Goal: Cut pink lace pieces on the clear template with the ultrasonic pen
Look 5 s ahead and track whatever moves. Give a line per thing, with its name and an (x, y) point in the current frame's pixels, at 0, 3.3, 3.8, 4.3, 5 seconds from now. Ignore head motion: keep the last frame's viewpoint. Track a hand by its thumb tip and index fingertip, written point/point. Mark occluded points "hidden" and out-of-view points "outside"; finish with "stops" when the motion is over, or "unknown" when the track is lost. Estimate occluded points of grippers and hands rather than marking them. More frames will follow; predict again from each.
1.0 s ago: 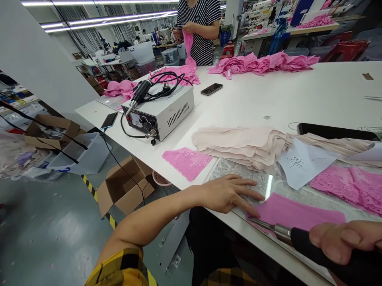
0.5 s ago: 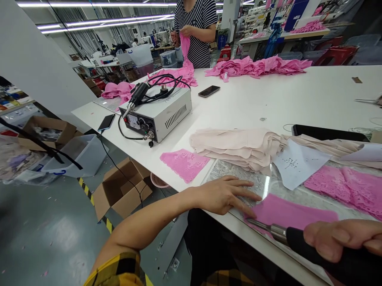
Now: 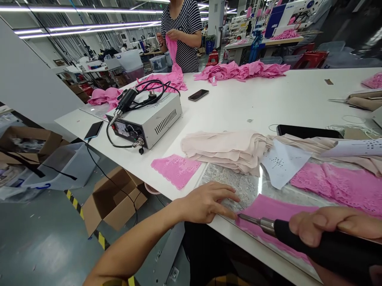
black ultrasonic pen with metal tip: (313, 242) (361, 217) (352, 218) (344, 221) (332, 226)
left hand: (218, 207)/(236, 220) (255, 230)/(261, 219) (249, 231)/(255, 222) (240, 234)/(247, 225) (230, 232)/(240, 228)
right hand: (354, 252)/(336, 231) outside (362, 215)/(372, 206) unknown

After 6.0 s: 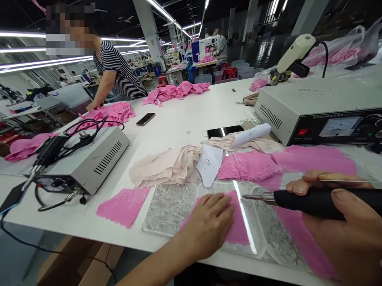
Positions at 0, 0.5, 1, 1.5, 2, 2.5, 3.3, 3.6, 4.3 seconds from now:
black ultrasonic pen with metal tip: (313, 202) (321, 198) (307, 193) (301, 192) (303, 192) (310, 196) (315, 204) (314, 205) (317, 217)
left hand: (235, 220)/(237, 210) (237, 223)/(241, 209) (241, 225)/(241, 209) (242, 228)/(242, 209) (240, 227)/(242, 210) (241, 227)/(242, 209) (241, 229)/(241, 210) (242, 229)/(241, 210) (247, 235)/(241, 209)
right hand: (320, 197)/(325, 185) (318, 186)/(317, 179) (304, 183)/(303, 175) (304, 185)/(306, 177) (297, 182)/(301, 180) (321, 186)/(311, 183) (326, 194)/(316, 188) (320, 194)/(315, 192) (329, 207)/(314, 201)

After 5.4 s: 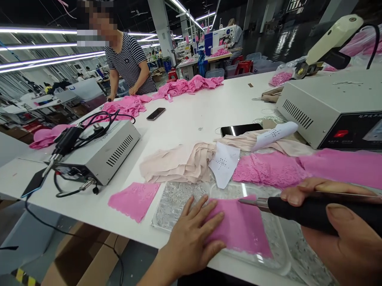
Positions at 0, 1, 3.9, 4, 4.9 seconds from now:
black ultrasonic pen with metal tip: hidden (287, 205) hidden outside outside
left hand: (222, 245)/(224, 215) (227, 253)/(223, 213) (340, 262)/(330, 237) (338, 261)/(329, 237) (339, 262)/(328, 234)

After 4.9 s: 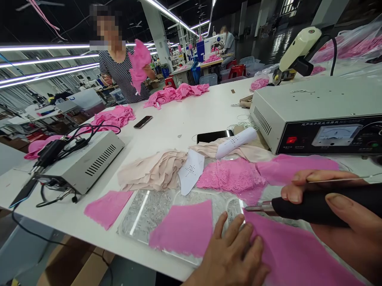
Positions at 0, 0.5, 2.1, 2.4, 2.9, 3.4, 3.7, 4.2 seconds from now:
black ultrasonic pen with metal tip: (315, 207) (314, 206) (323, 233) (323, 227) (319, 224) (323, 234) (326, 241) outside
left hand: (270, 266)/(263, 239) (271, 272)/(263, 244) outside/(267, 274) outside/(267, 274) outside/(267, 274) outside/(267, 275) outside/(267, 273) (296, 281)/(301, 264)
right hand: (318, 193)/(319, 186) (302, 193)/(311, 192) (337, 220)/(322, 208) (336, 217)/(325, 204) (325, 215)/(322, 206) unknown

